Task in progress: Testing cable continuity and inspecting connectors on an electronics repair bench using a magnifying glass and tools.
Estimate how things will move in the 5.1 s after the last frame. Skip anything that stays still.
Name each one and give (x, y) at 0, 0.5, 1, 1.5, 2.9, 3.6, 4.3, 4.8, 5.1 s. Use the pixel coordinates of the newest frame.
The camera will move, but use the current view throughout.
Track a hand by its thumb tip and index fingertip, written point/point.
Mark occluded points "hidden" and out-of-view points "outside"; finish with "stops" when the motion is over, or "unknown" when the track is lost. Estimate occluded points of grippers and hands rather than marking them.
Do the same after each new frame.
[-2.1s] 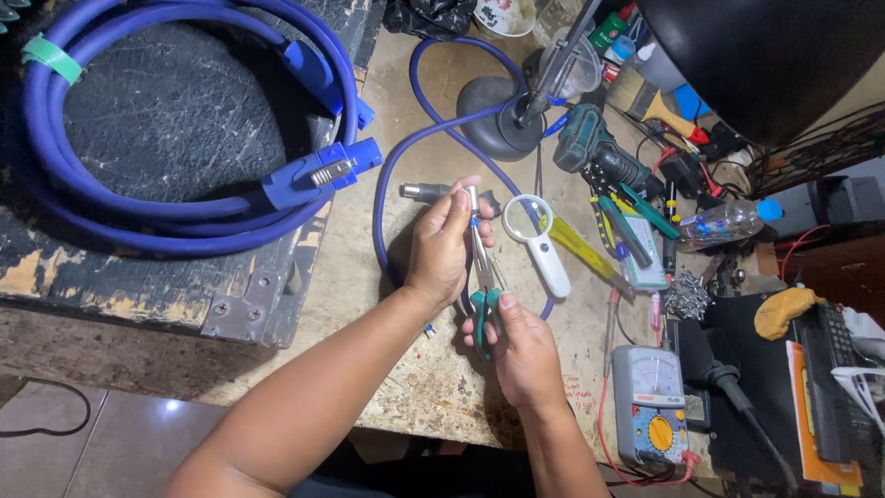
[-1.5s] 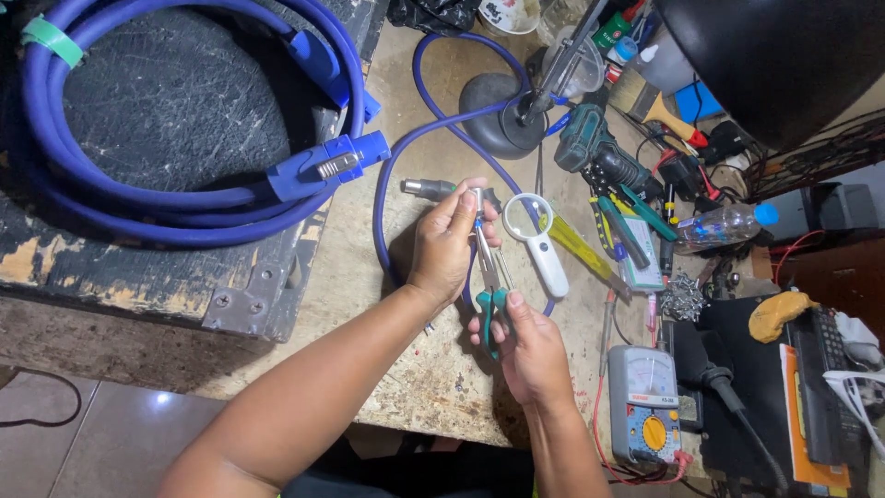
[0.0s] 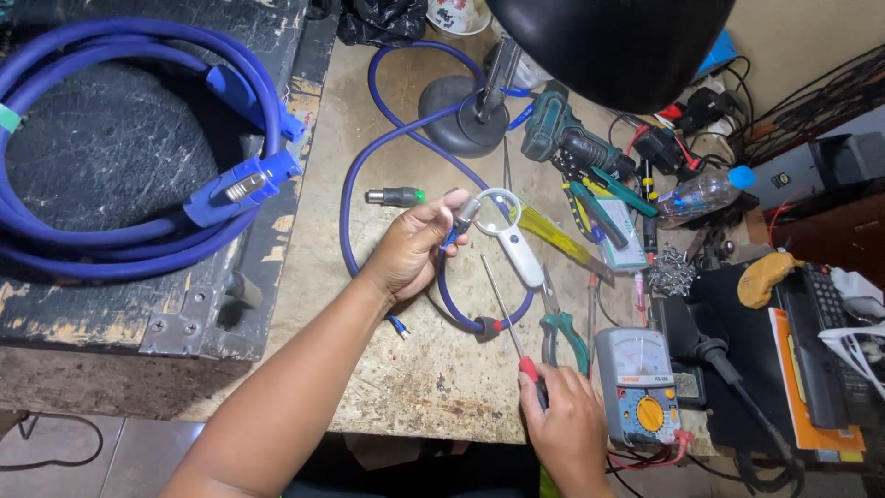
red and black screwdriver: (524, 360) (580, 358) (582, 354) (580, 351) (591, 358) (594, 357) (586, 352) (596, 350) (590, 355)
thin blue cable with metal connector: (452, 237) (460, 249) (463, 249) (463, 250) (466, 264) (468, 265) (472, 273) stops
left hand: (450, 213)/(465, 194) (464, 225)/(484, 203) (467, 226)/(484, 203) (469, 230)/(485, 207) (480, 245)/(493, 221) (482, 248)/(495, 224) (478, 258)/(501, 253) (479, 260)/(497, 257) (480, 262)/(498, 260)
right hand: (524, 381)/(532, 367) (585, 382)/(597, 358) (589, 376)/(597, 353) (587, 370)/(597, 351) (607, 363)/(585, 358) (600, 370)/(591, 360) (596, 380)/(588, 350) (619, 373)/(595, 347) (601, 382)/(591, 355)

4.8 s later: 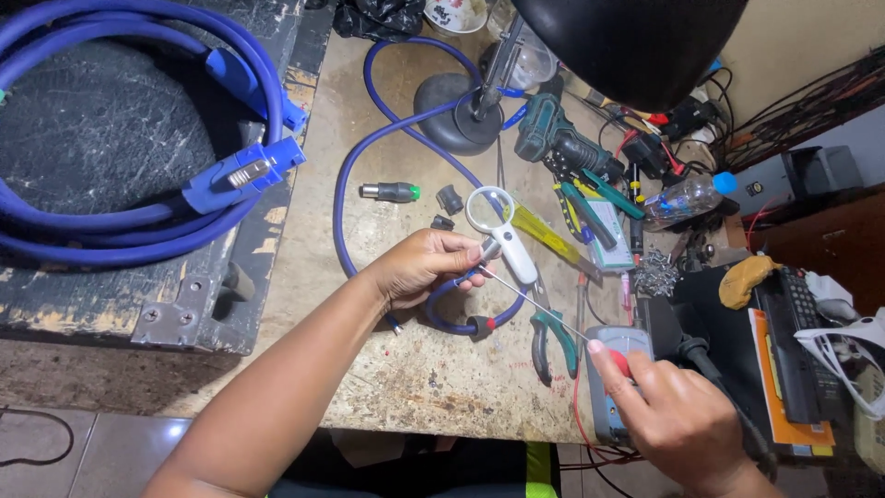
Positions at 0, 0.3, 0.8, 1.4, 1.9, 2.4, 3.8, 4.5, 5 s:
red and black screwdriver: (595, 347) (587, 352) (598, 353) (597, 368) (564, 323) (562, 323) (561, 305) (550, 301) (559, 385)
thin blue cable with metal connector: (470, 273) (471, 276) (472, 277) (472, 275) (482, 284) (483, 283) (478, 270) (483, 278) (436, 230)
left hand: (480, 257)/(497, 255) (481, 260)/(498, 258) (483, 261)/(499, 265) (483, 257)/(498, 260) (492, 267)/(505, 269) (492, 267)/(507, 264) (487, 250)/(504, 256) (496, 259)/(508, 260) (435, 198)/(457, 194)
right hand: (617, 370)/(595, 344) (598, 380)/(587, 353) (615, 379)/(594, 349) (594, 386)/(585, 354) (578, 345)/(563, 319) (581, 348)/(557, 322) (585, 324)/(565, 305) (567, 325)/(548, 296) (557, 366)/(545, 341)

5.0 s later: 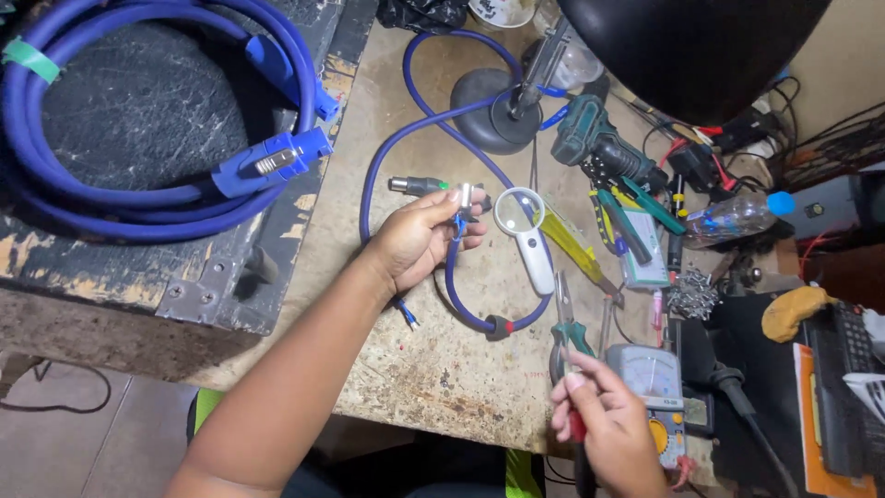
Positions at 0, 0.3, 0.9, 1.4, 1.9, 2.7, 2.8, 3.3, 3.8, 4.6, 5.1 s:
red and black screwdriver: (573, 401) (537, 398) outside (635, 391) (494, 298) (470, 287) (465, 285) (476, 289) (483, 288) (515, 277) (498, 285)
thin blue cable with metal connector: (458, 230) (427, 293) (368, 353) (423, 295) (435, 301) (439, 299) (436, 299) (428, 298) (437, 300) stops
left hand: (459, 197)/(483, 195) (321, 294)/(373, 204) (335, 341)/(339, 281) (412, 307)/(409, 285) (422, 306)/(427, 284) (417, 297)/(437, 278) (413, 296)/(432, 276) (406, 276)/(388, 291) (417, 280)/(403, 291) (400, 286)/(428, 269) (419, 283)/(428, 276)
right hand: (571, 382)/(562, 354) (538, 372)/(522, 355) outside (671, 427)/(671, 393) (515, 312)/(514, 297) (485, 293)/(503, 294) (480, 299)/(488, 288) (534, 304)/(521, 297) (536, 307)/(499, 272) (553, 295)/(520, 256) (551, 288)/(511, 270)

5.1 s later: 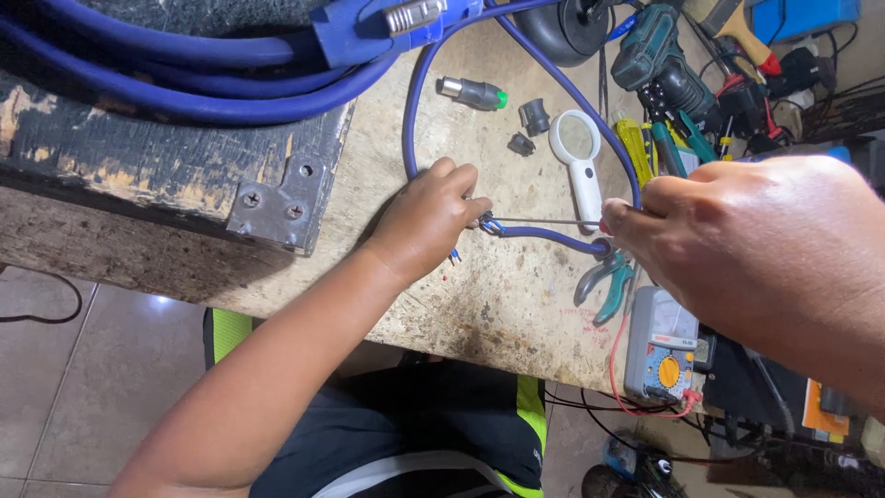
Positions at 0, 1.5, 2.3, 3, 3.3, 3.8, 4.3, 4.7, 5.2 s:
red and black screwdriver: (603, 224) (575, 215) (578, 211) (602, 207) (638, 335) (564, 296) stops
thin blue cable with metal connector: (498, 230) (498, 231) (500, 232) (498, 231) (512, 213) (491, 174) (499, 173) (501, 156) (539, 71)
small black plastic connector insert: (521, 144) (521, 144) (521, 144) (521, 144) (521, 144) (521, 144) (521, 144) (527, 145) (621, 115)
left hand: (475, 211)/(485, 204) (464, 210)/(486, 209) (482, 207)/(478, 223) (473, 208)/(473, 215) (481, 204)/(505, 186) (472, 168)/(468, 127) (484, 162)/(471, 116) (507, 148)/(489, 117) (539, 55)/(527, 49)
right hand: (672, 234)/(624, 209) (646, 207)/(605, 205) (646, 216)/(616, 212) (647, 204)/(611, 177) (658, 369)/(643, 331) (590, 284)/(611, 256) (580, 201)/(579, 185) (535, 161)/(536, 137) (648, 131)/(653, 107)

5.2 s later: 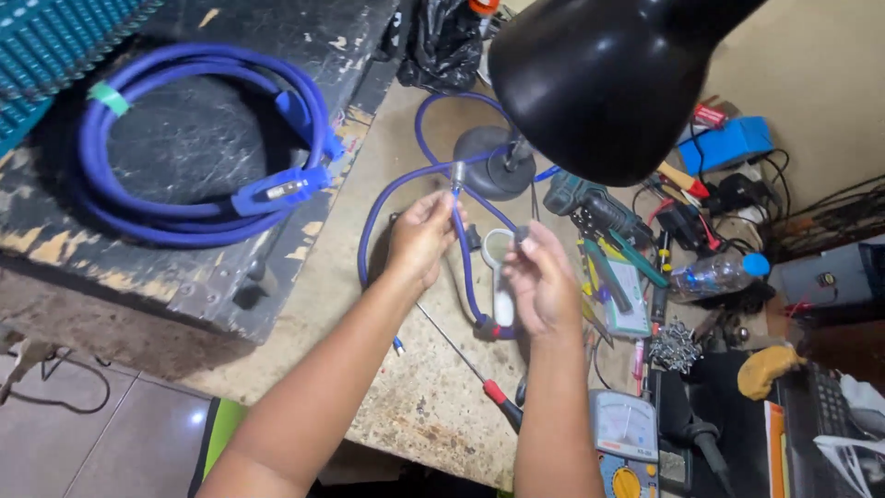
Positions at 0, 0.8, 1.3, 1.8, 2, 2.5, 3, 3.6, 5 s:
thin blue cable with metal connector: (456, 206) (503, 224) (475, 226) (509, 234) (513, 239) (501, 235) (496, 232) (478, 237) (463, 238)
small black plastic connector insert: (521, 235) (514, 252) (516, 252) (530, 255) (525, 256) (508, 259) (498, 256) (516, 273) (522, 255)
left hand: (450, 196)/(449, 192) (511, 250)/(508, 229) (505, 246)/(508, 238) (505, 255)/(509, 235) (510, 255)/(516, 236) (506, 258)/(509, 238) (504, 263)/(506, 246) (493, 248)/(516, 247) (464, 236)/(466, 237)
right hand: (526, 246)/(531, 229) (527, 251)/(529, 249) (522, 258)/(525, 234) (543, 254)/(536, 236) (539, 257)/(539, 242) (510, 257)/(512, 252) (515, 258)/(512, 255) (533, 259)/(530, 258) (539, 255)/(530, 256)

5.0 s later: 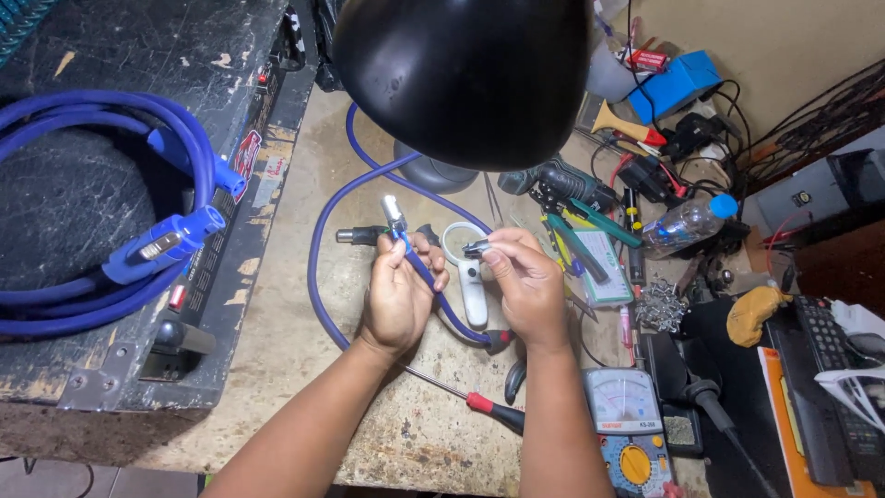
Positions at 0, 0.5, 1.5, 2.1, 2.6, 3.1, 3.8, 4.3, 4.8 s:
thin blue cable with metal connector: (407, 245) (470, 246) (471, 247) (475, 242) (447, 249) (438, 249) (456, 253) stops
small black plastic connector insert: (476, 249) (462, 265) (461, 260) (462, 255) (446, 257) stops
left hand: (407, 243)/(411, 243) (453, 255)/(464, 243) (466, 269)/(470, 248) (456, 259)/(462, 240) (423, 232)/(439, 229) (412, 227)/(413, 202) (433, 247)/(436, 220) (435, 248)/(440, 223) (430, 241)/(438, 222)
right hand: (488, 248)/(479, 250) (472, 260)/(467, 262) (463, 268)/(459, 264) (461, 262)/(462, 259) (454, 262)/(446, 255) (437, 269)/(450, 248) (452, 268)/(461, 246) stops

